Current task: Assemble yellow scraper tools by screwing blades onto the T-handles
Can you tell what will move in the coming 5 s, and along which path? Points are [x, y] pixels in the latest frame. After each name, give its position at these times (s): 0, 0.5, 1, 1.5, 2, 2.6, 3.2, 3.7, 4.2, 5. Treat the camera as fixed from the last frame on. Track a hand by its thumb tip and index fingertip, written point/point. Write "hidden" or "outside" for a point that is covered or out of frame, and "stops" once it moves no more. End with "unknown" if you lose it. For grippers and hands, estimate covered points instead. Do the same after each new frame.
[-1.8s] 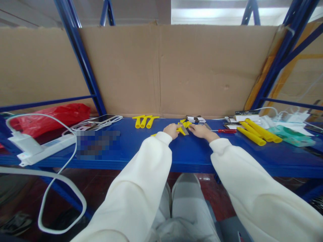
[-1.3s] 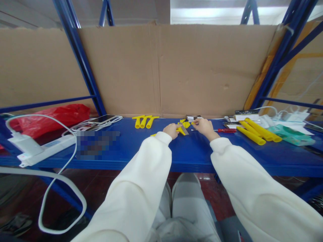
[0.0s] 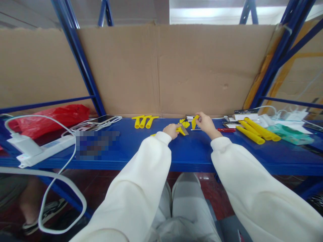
yellow plastic clamp plate: [195, 122] [194, 121] [197, 115] [192, 125] [189, 124] [185, 130] stops
right hand: [196, 119]/[194, 114] [195, 121]/[193, 120] [196, 113]/[196, 115] [192, 125]/[192, 124] [188, 123]/[191, 124] [181, 125]/[190, 128] stops

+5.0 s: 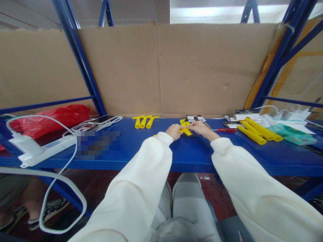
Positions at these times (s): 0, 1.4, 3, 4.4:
yellow plastic clamp plate: [187, 131] [188, 132] [189, 134] [183, 123]
right hand: [184, 127]/[190, 128] [206, 128]/[199, 127] unknown

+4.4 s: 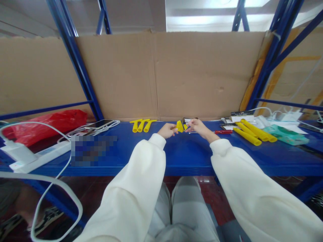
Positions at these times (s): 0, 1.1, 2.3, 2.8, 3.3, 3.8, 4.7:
yellow T-shaped scraper handle: [177, 129] [163, 135] [163, 134] [163, 134] [163, 134] [163, 133] [180, 131]
yellow plastic clamp plate: [180, 126] [187, 136] [187, 136] [187, 136] [187, 136] [187, 135] [185, 132]
left hand: [177, 130]/[180, 131] [181, 136]/[185, 134] [181, 136]/[184, 135] [180, 135]/[185, 134] [181, 134]/[185, 134] [181, 134]/[185, 134] [179, 133]/[183, 125]
right hand: [186, 123]/[189, 123] [186, 128]/[186, 130] [185, 128]/[185, 130] [185, 127]/[185, 128] [185, 126]/[185, 127] [185, 126]/[186, 125] [181, 128]/[179, 128]

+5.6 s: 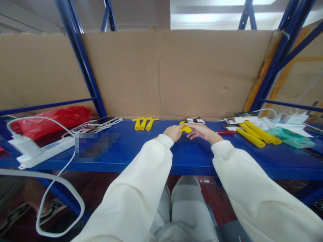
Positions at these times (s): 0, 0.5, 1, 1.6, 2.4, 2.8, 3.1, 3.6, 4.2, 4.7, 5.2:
yellow T-shaped scraper handle: [182, 129] [177, 125] [176, 120] [172, 138] [172, 138] [172, 138] [173, 139] [172, 138] [172, 138] [168, 135] [167, 136]
yellow plastic clamp plate: [186, 128] [180, 123] [180, 114] [179, 123] [179, 124] [179, 124] [179, 124] [179, 125] [179, 124] [171, 124] [171, 124]
left hand: [180, 132]/[184, 124] [177, 127]/[182, 119] [181, 121]/[181, 122] [183, 130]/[182, 129] [182, 130]/[180, 129] [182, 131]/[182, 130] [185, 131]/[183, 130] [183, 132]/[183, 130] [182, 130]/[182, 128] [174, 129]/[173, 128] unknown
right hand: [184, 124]/[182, 127] [205, 122]/[203, 122] [202, 129]/[201, 130] [200, 129]/[201, 130] [185, 125]/[186, 127] [183, 126]/[185, 128] [183, 127]/[186, 128] [181, 127]/[184, 129] [183, 124]/[185, 127] [210, 128]/[210, 129] [216, 133]/[214, 133]

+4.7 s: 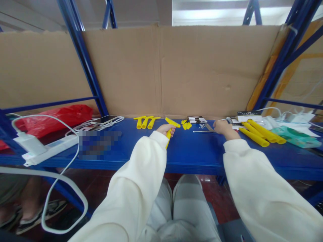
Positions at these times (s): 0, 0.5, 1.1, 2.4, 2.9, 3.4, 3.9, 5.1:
red-handled screwdriver: [213, 131] [217, 132] [209, 124] [209, 123] [208, 123] [206, 122] [200, 126] [199, 128]
right hand: [212, 127]/[212, 128] [218, 132]/[216, 132] [210, 127]/[209, 124] [210, 126]/[209, 123] [210, 125]/[209, 123] [209, 123]/[207, 122] [201, 128]/[199, 127] [198, 130]/[200, 130]

